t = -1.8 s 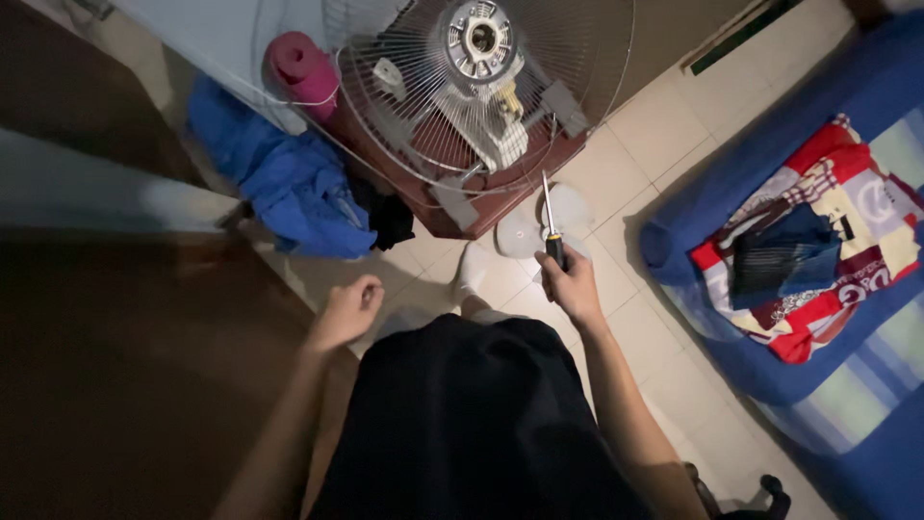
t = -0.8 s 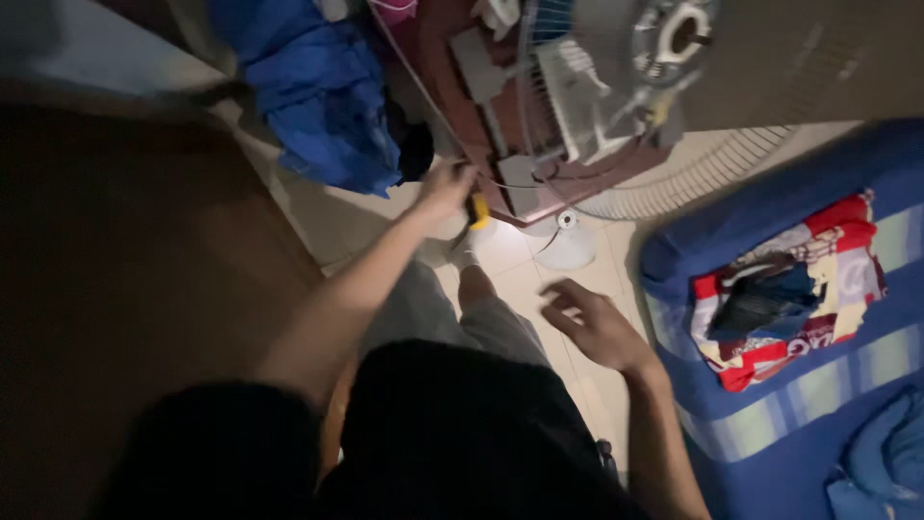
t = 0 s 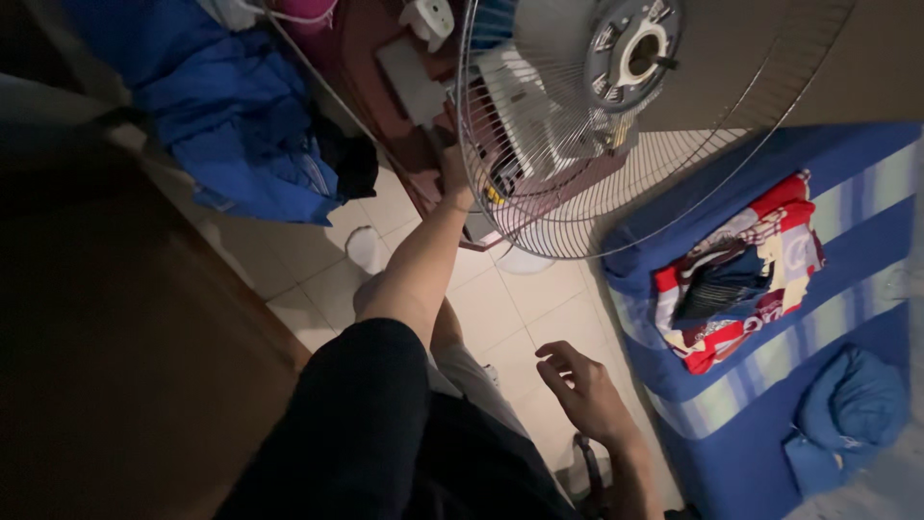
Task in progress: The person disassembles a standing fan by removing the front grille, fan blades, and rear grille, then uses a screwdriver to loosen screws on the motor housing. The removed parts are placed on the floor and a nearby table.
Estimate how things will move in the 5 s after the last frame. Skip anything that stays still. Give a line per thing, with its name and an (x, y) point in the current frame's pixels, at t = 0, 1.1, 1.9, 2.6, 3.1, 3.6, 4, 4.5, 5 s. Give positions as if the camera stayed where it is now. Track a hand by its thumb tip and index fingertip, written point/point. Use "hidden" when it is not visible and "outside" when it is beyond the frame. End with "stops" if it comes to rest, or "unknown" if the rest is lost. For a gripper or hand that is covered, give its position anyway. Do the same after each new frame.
yellow and black screwdriver: (494, 195) (536, 285) stops
white plastic locking ring: (642, 55) (642, 55) (578, 246) (582, 254) (586, 249) (589, 238) (592, 242) (584, 229) (587, 221)
left hand: (488, 153)/(485, 151) (479, 335)/(473, 307) (519, 290)/(592, 202) (522, 295)/(595, 202) (524, 293)/(596, 196) (521, 288)/(598, 197) (519, 288)/(598, 193) (514, 278)/(595, 190) (518, 279)/(600, 193)
right hand: (541, 366)/(541, 354) (586, 328)/(588, 318) (556, 272)/(592, 228) (560, 273)/(582, 238) (565, 270)/(597, 234) (563, 244)/(609, 225) (569, 257)/(622, 221) (567, 246)/(595, 207) (567, 229)/(620, 216)

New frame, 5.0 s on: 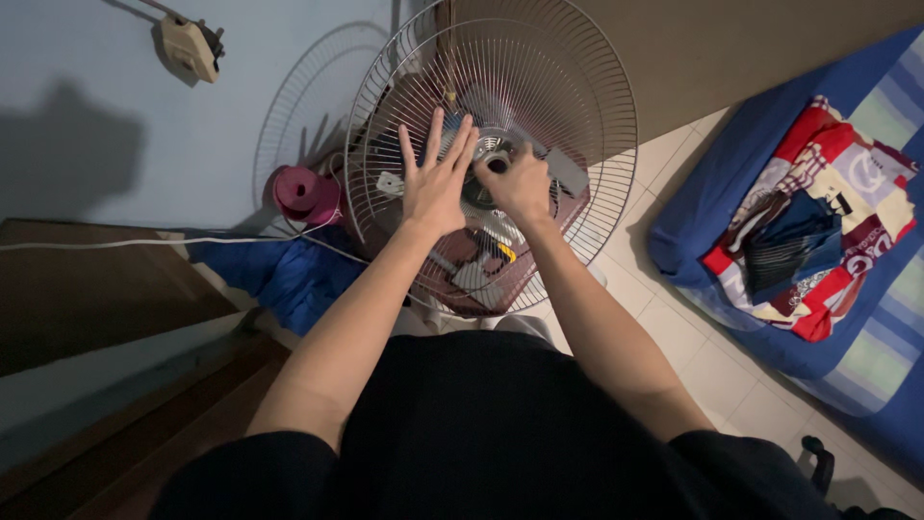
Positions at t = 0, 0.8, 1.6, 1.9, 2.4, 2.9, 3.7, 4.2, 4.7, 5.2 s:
right hand: (477, 170)/(516, 151) (491, 191)/(497, 145) (494, 193)/(492, 147) (482, 155)/(520, 152) (480, 170)/(516, 144) (492, 200)/(495, 148) (492, 199)/(496, 146) (481, 176)/(521, 148) (485, 179)/(514, 147) (491, 199)/(510, 151)

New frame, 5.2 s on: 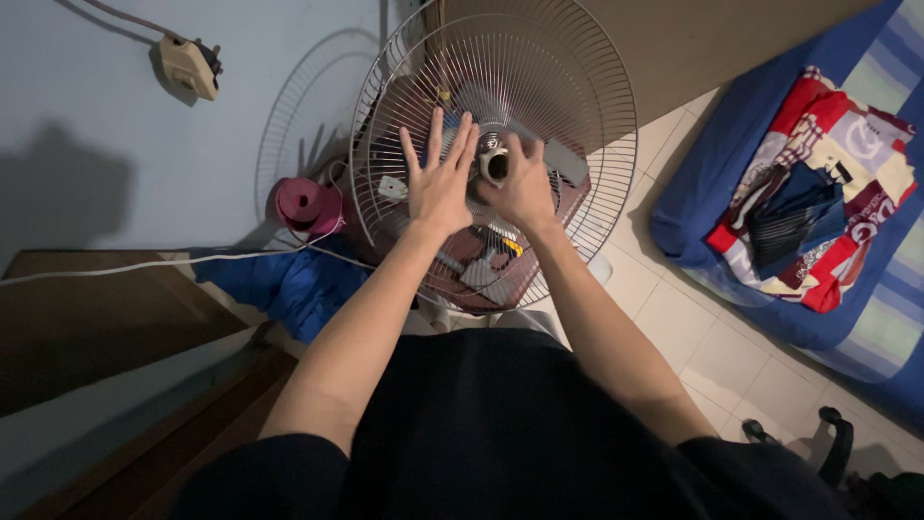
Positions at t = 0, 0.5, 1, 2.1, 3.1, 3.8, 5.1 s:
left hand: (462, 218)/(475, 122) (458, 208)/(477, 121) (462, 212)/(478, 121) (458, 200)/(478, 120) (462, 191)/(480, 109) (470, 199)/(481, 112) (479, 203)/(487, 105)
right hand: (486, 191)/(502, 140) (482, 178)/(514, 132) (490, 197)/(486, 146) (484, 169)/(513, 136) (493, 178)/(503, 134) (484, 171)/(517, 125) (491, 173)/(515, 125)

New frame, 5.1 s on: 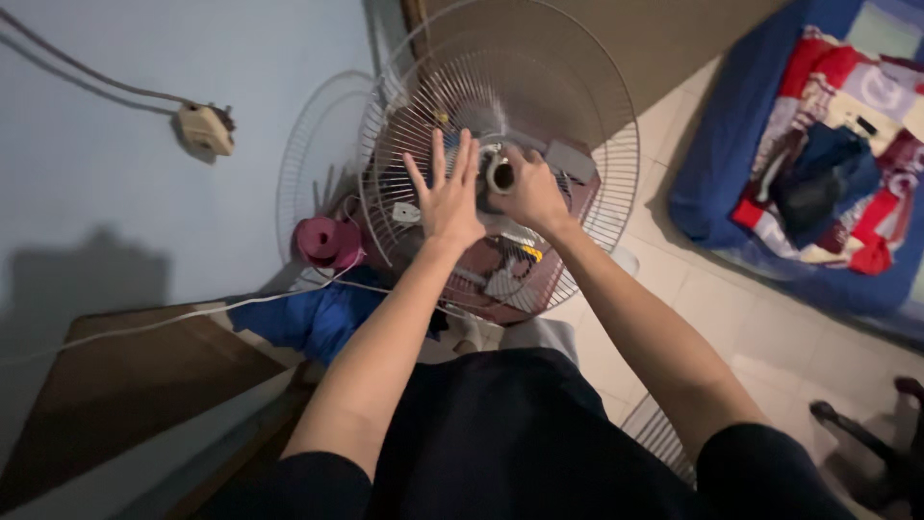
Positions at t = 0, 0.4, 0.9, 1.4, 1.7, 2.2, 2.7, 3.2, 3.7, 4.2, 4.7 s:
white plastic locking ring: (502, 175) (498, 173) (504, 178) (606, 269) (678, 355) outside outside outside outside outside outside
left hand: (486, 228)/(472, 136) (492, 234)/(469, 139) (494, 237)/(470, 138) (482, 242)/(455, 163) (515, 267)/(501, 228) (696, 498)/(701, 476) outside outside outside outside outside
right hand: (491, 197)/(503, 147) (514, 186)/(482, 185) (530, 184)/(494, 177) (596, 276)/(633, 228) (691, 381)/(772, 348) outside outside outside outside outside outside

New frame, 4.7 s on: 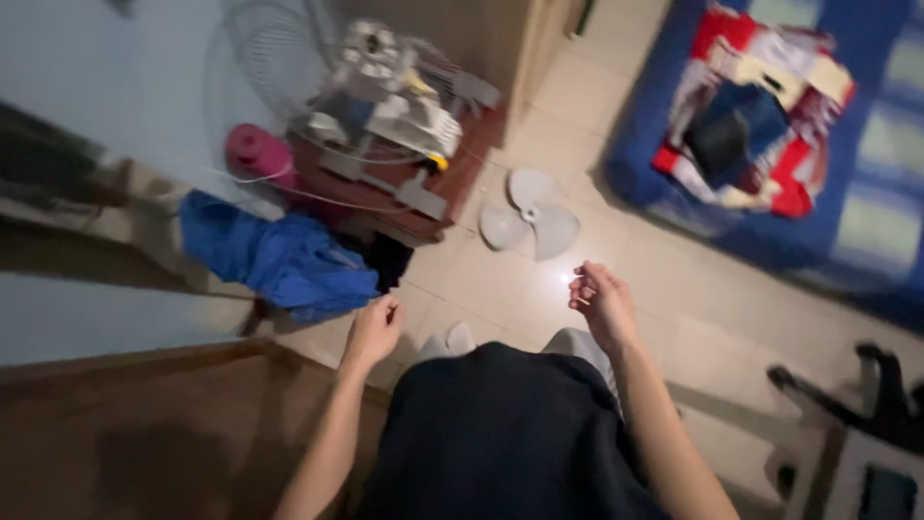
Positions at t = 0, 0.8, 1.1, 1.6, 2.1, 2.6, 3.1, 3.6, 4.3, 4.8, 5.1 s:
round wire fan grille: (370, 51) (370, 51) (339, 83) (336, 86) (339, 77) (425, 27) (586, 182) (599, 236) (562, 293) (553, 296) (549, 290)
left hand: (403, 305)/(396, 309) (270, 185)/(267, 186) (243, 165)/(248, 159) (232, 171)/(244, 160) (226, 165)/(241, 154) (223, 67)/(235, 47) (461, 183)/(465, 160) (506, 222)/(509, 221) (508, 295)/(507, 302) (507, 305)/(506, 306) (502, 313)/(505, 318)
right hand: (589, 266)/(579, 275) (512, 100)/(520, 100) (455, 14)/(451, 23) (453, 6)/(442, 28) outside/(456, 23) (603, 9)/(577, 23) (683, 290)/(650, 281) (676, 314)/(662, 318) (619, 329)/(610, 334) (604, 326)/(598, 329) (599, 324)/(596, 323)

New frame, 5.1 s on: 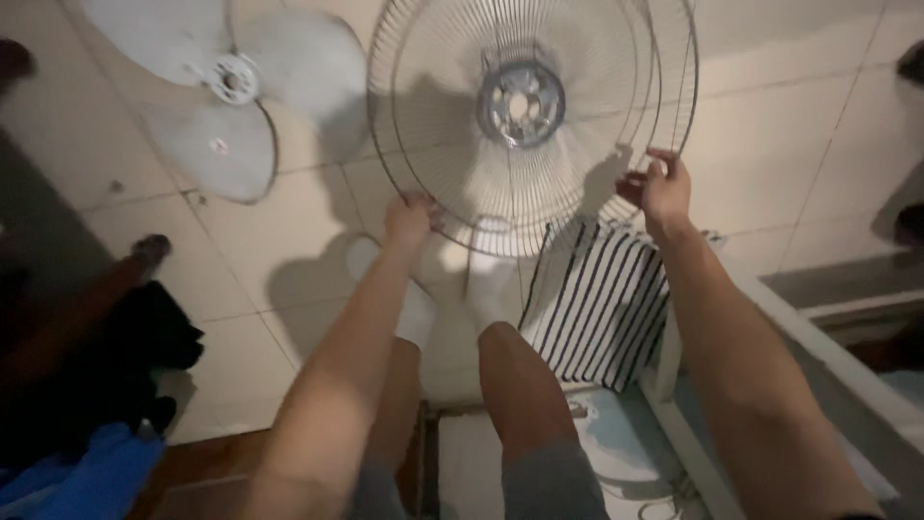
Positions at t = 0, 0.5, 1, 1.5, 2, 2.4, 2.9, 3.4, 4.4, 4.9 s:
round wire fan grille: (521, 103) (493, 106) (640, 81) stops
left hand: (417, 195)/(429, 200) (400, 206)/(411, 204) (422, 287)/(416, 296) outside outside outside outside outside unknown
right hand: (655, 160)/(646, 151) (608, 175)/(613, 165) (588, 265)/(584, 243) outside outside outside unknown

